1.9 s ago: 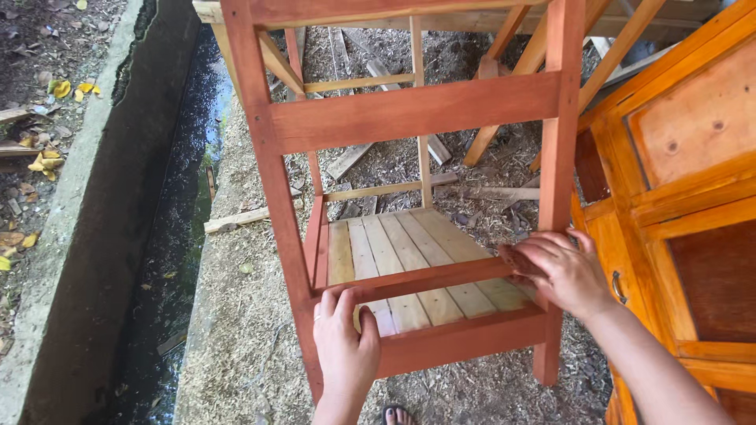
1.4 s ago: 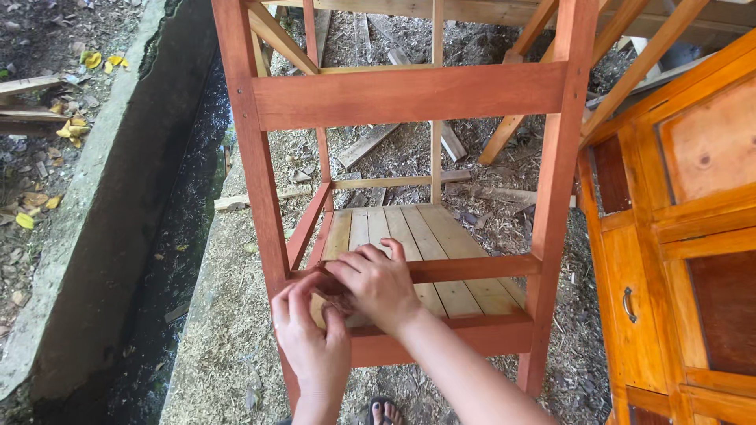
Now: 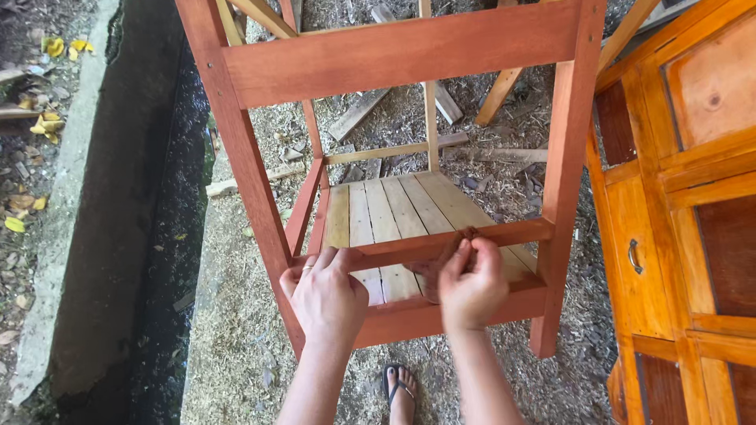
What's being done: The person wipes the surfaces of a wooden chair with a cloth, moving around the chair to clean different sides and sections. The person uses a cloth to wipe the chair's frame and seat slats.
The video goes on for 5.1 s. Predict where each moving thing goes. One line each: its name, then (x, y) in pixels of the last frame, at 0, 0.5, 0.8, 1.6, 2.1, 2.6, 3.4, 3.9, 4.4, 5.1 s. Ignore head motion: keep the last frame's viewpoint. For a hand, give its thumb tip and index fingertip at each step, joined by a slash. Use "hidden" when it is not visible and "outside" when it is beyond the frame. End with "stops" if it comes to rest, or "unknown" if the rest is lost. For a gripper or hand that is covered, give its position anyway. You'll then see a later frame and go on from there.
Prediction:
reddish-brown cloth: (442, 264) (431, 270) (354, 278) (455, 280) (297, 223) (445, 238) (351, 311) (496, 291) (566, 299) outside
red-stained wooden rack with slatted shelves: (402, 153) (401, 158) (405, 156) (395, 38) stops
left hand: (341, 279)/(351, 261) (338, 278)/(353, 260) (334, 270)/(349, 258) (266, 341)/(263, 297) (244, 351)/(236, 310) (282, 338)/(279, 299) (306, 352)/(303, 311) (320, 348)/(319, 309) (411, 348)/(429, 315) outside/(538, 353)
right hand: (465, 243)/(470, 244) (463, 248)/(465, 250) (352, 269)/(358, 271) (413, 241)/(421, 240) (295, 249)/(309, 231) (476, 247)/(442, 214) (360, 317)/(351, 296) (525, 312)/(498, 270) (580, 314)/(622, 251) outside/(509, 326)

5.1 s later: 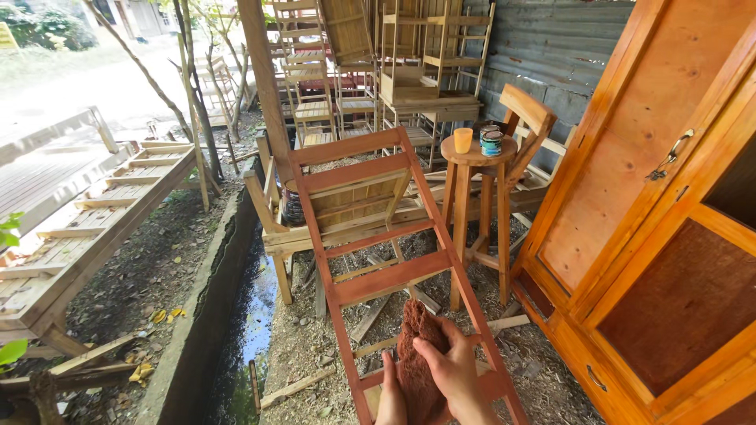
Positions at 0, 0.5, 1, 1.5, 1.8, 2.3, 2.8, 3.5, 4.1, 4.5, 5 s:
reddish-brown cloth: (417, 354) (428, 330) (452, 295) (463, 287) (450, 278) (433, 251) (365, 274) (363, 296) (447, 260) (497, 277) (407, 150)
left hand: (385, 339)/(427, 325) (421, 308)/(426, 310) (441, 273)/(445, 272) (452, 285)/(448, 286) (436, 281)/(428, 276) (328, 300)/(311, 293) (316, 315)/(321, 307) (320, 310)/(315, 301) (358, 294)/(348, 278) (397, 265)/(391, 246) (402, 256)/(395, 236)
right hand: (417, 339)/(421, 322) (436, 310)/(436, 293) (452, 285)/(439, 268) (466, 282)/(456, 273) (447, 263)/(445, 258) (425, 243)/(436, 235) (355, 276)/(360, 274) (365, 308)/(359, 298) (441, 265)/(443, 257) (492, 264)/(498, 255) (403, 147)/(408, 141)

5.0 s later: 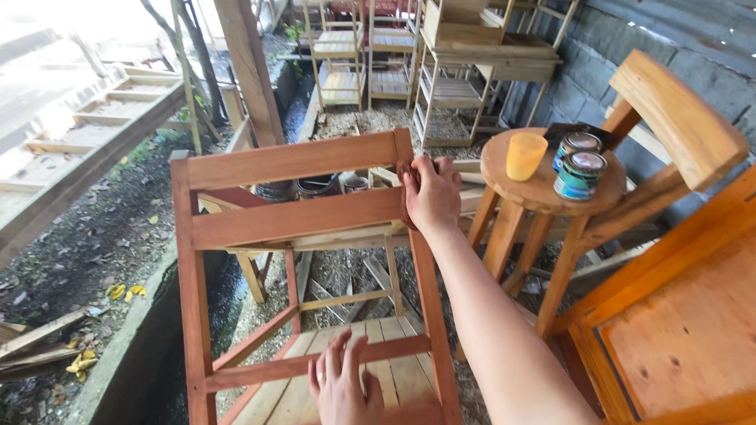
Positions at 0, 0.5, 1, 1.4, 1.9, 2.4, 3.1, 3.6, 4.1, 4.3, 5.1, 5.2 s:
reddish-brown cloth: (409, 179) (435, 319) (436, 331) (404, 138) (419, 208) (450, 381) (415, 228) (431, 338) outside outside outside outside
left hand: (366, 379)/(360, 338) (365, 342)/(362, 312) (362, 322)/(352, 300) (373, 328)/(359, 299) (369, 270)/(356, 224) (383, 312)/(374, 269) (389, 325)/(375, 288) (385, 384)/(369, 341) outside outside outside outside
right hand: (403, 172)/(413, 160) (427, 325)/(433, 315) (432, 333)/(437, 321) (396, 137)/(402, 127) (411, 210)/(416, 200) (447, 385)/(455, 369) (410, 225)/(420, 212) (430, 328)/(437, 313) outside outside outside outside

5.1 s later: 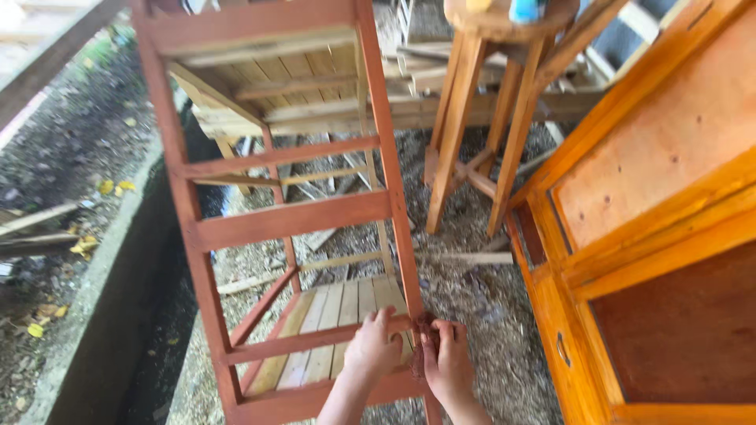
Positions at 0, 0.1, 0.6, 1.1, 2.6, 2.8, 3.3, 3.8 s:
reddish-brown cloth: (422, 336) (410, 311) (341, 211) (322, 151) (288, 158) (238, 149) (358, 153) (305, 158)
red-stained wooden rack with slatted shelves: (301, 222) (301, 222) (301, 222) (301, 222) (298, 143) (293, 142) (297, 142) (288, 124)
left hand: (396, 338)/(391, 308) (406, 304)/(395, 286) (324, 208)/(328, 218) (278, 181)/(288, 178) (196, 164)/(197, 141) (204, 157)/(205, 135) (248, 166)/(248, 147) (189, 170)/(188, 153)
right hand: (421, 330)/(431, 318) (410, 303)/(421, 291) (336, 206)/(349, 191) (315, 145)/(327, 127) (258, 171)/(254, 160) (193, 162)/(192, 149) (372, 171)/(348, 131) (296, 175)/(284, 137)

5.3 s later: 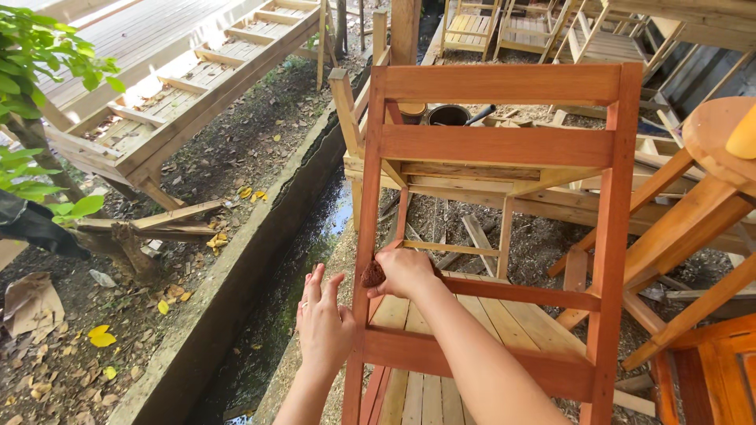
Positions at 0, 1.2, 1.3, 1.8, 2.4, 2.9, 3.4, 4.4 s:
reddish-brown cloth: (378, 275) (573, 306) (562, 277) (495, 293) (507, 317) (516, 379) outside outside
red-stained wooden rack with slatted shelves: (484, 277) (484, 277) (484, 277) (483, 284) (481, 311) (488, 351) outside outside
left hand: (339, 310)/(339, 274) (455, 295)/(462, 261) (459, 293)/(464, 261) (467, 303)/(467, 271) (442, 326)/(444, 290) (465, 353)/(464, 306) outside/(460, 400) outside/(419, 395)
right hand: (368, 301)/(381, 266) (602, 319)/(592, 288) (578, 306)/(577, 266) (485, 327)/(499, 278) (490, 328)/(504, 297) (499, 385)/(509, 353) outside/(526, 421) outside

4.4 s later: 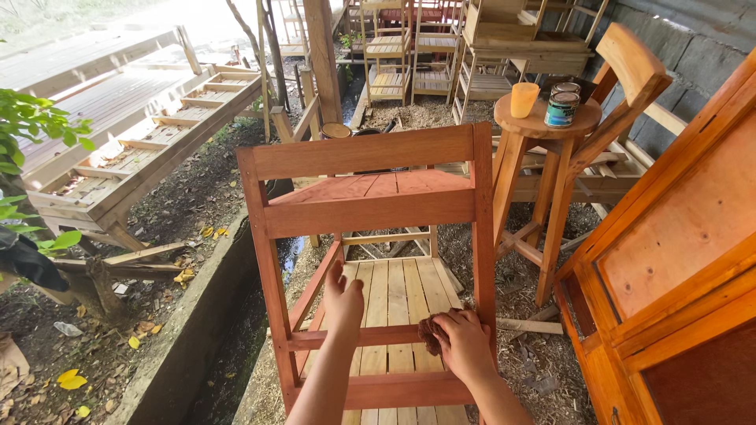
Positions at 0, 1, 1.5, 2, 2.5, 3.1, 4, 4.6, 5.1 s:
reddish-brown cloth: (432, 334) (425, 296) (412, 248) (421, 336) outside outside outside outside outside
red-stained wooden rack with slatted shelves: (380, 301) (376, 318) (360, 338) (346, 401) outside outside outside outside outside
left hand: (360, 279)/(337, 253) (375, 292)/(369, 269) (365, 335)/(367, 325) (349, 312)/(344, 280) (337, 375)/(335, 342) outside outside outside outside
right hand: (436, 333)/(433, 316) (428, 270)/(434, 250) (407, 214)/(404, 195) (433, 308)/(423, 285) outside/(439, 413) outside outside outside outside

